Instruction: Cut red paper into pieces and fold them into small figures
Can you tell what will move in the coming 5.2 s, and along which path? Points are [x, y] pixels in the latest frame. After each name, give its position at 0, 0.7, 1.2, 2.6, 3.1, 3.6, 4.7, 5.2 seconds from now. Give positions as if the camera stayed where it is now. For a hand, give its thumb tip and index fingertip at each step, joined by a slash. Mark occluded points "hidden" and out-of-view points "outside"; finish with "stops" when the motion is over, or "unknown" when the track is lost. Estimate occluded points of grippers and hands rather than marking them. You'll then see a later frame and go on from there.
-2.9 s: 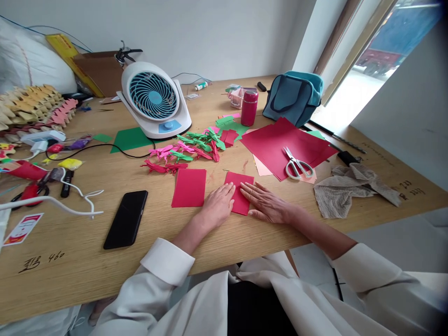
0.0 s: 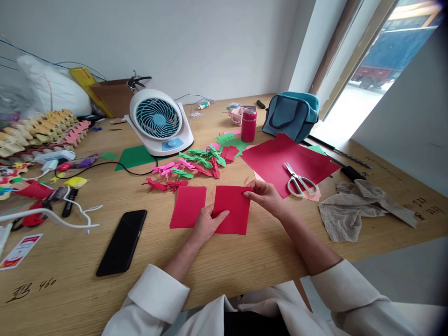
red paper square: [232, 209] [230, 207] [216, 197] [193, 191] [193, 192] [193, 192] [203, 192] [204, 190]
white-handled scissors: [298, 181] [298, 181] [295, 179] [245, 212] [244, 213] [244, 213] [243, 209] [241, 209]
left hand: [230, 211]/[230, 206] [228, 210]/[228, 206] [213, 200]/[212, 196] [192, 193]/[191, 190] [192, 193]/[191, 190] [192, 193]/[191, 190] [209, 202]/[206, 196] [212, 203]/[209, 198]
right hand: [246, 193]/[248, 193] [249, 185]/[249, 192] [292, 183]/[298, 182] [249, 208]/[242, 230] [247, 209]/[242, 230] [247, 208]/[243, 230] [247, 204]/[237, 223] [245, 204]/[235, 223]

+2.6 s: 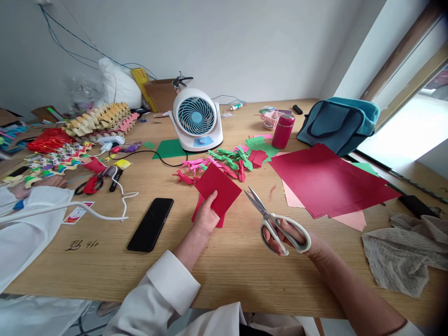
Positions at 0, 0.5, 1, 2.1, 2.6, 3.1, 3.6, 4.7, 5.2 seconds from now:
red paper square: [218, 189] [218, 190] [219, 190] [229, 193] [230, 191] [229, 187] [228, 186] [234, 191] [233, 190]
left hand: [217, 191]/[217, 188] [217, 191]/[216, 188] [218, 191]/[216, 188] [233, 204]/[231, 197] [237, 206]/[234, 200] [236, 203]/[232, 196] [234, 202]/[232, 194] [241, 208]/[239, 199] [239, 207]/[238, 199]
right hand: [280, 221]/[267, 242] [277, 221]/[267, 242] [277, 220]/[267, 243] [276, 215]/[261, 233] [275, 216]/[259, 232] [276, 214]/[261, 232] [274, 215]/[264, 231] [273, 213]/[262, 230] [271, 213]/[263, 229]

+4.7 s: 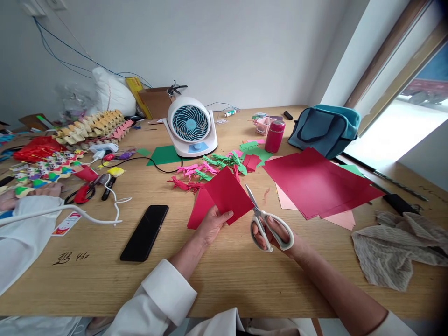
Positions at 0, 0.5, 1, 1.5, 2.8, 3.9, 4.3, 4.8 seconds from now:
red paper square: [229, 195] [228, 195] [228, 192] [227, 198] [231, 201] [232, 207] [228, 203] [230, 206]
left hand: [236, 212]/[234, 203] [234, 211]/[233, 203] [227, 206]/[226, 198] [223, 202]/[221, 200] [218, 199]/[217, 200] [221, 202]/[220, 199] [218, 198]/[216, 197] [219, 200]/[220, 196]

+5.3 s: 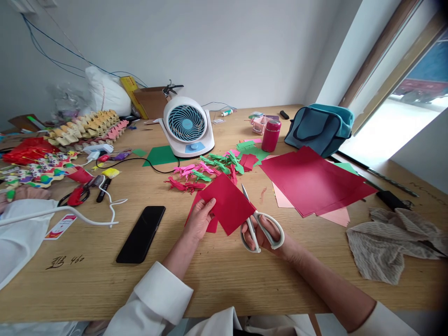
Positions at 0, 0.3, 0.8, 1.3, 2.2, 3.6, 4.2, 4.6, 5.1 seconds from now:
red paper square: [228, 203] [228, 203] [230, 202] [232, 209] [231, 210] [236, 214] [236, 216] stops
left hand: [217, 200]/[215, 198] [216, 199]/[216, 196] [218, 201]/[216, 196] [220, 203]/[221, 198] [219, 203]/[221, 198] [225, 207]/[226, 203] [226, 209]/[228, 203] stops
right hand: [262, 216]/[245, 232] [263, 218]/[246, 232] [260, 217]/[246, 231] [258, 220]/[246, 237] [260, 219]/[258, 243] stops

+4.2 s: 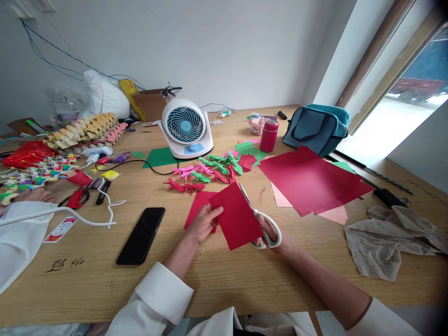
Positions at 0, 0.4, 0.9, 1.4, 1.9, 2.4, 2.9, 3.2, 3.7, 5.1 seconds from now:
red paper square: [235, 216] [237, 218] [237, 217] [237, 217] [237, 217] [237, 217] [236, 217] [233, 214] [210, 194] [214, 210]
white-handled scissors: [257, 217] [257, 217] [258, 217] [258, 216] [257, 217] [257, 217] [263, 211] [276, 198] [306, 190] [322, 202]
left hand: [225, 209]/[227, 203] [226, 209]/[230, 205] [226, 209]/[229, 205] [227, 209]/[229, 205] [226, 209]/[228, 204] [226, 210]/[229, 204] [226, 210]/[228, 205] [224, 207]/[224, 201] [199, 193]/[197, 186] [209, 198]/[211, 195]

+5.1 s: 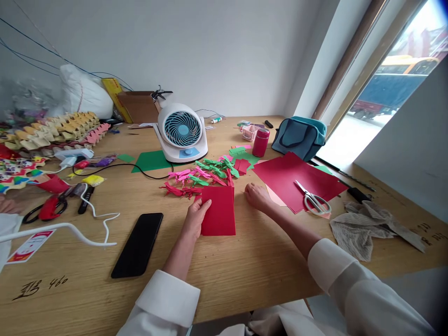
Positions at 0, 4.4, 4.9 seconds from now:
red paper square: [218, 211] [264, 195] [277, 185]
right hand: [246, 191]/[246, 193] [275, 187]/[275, 199] [287, 183]/[285, 192]

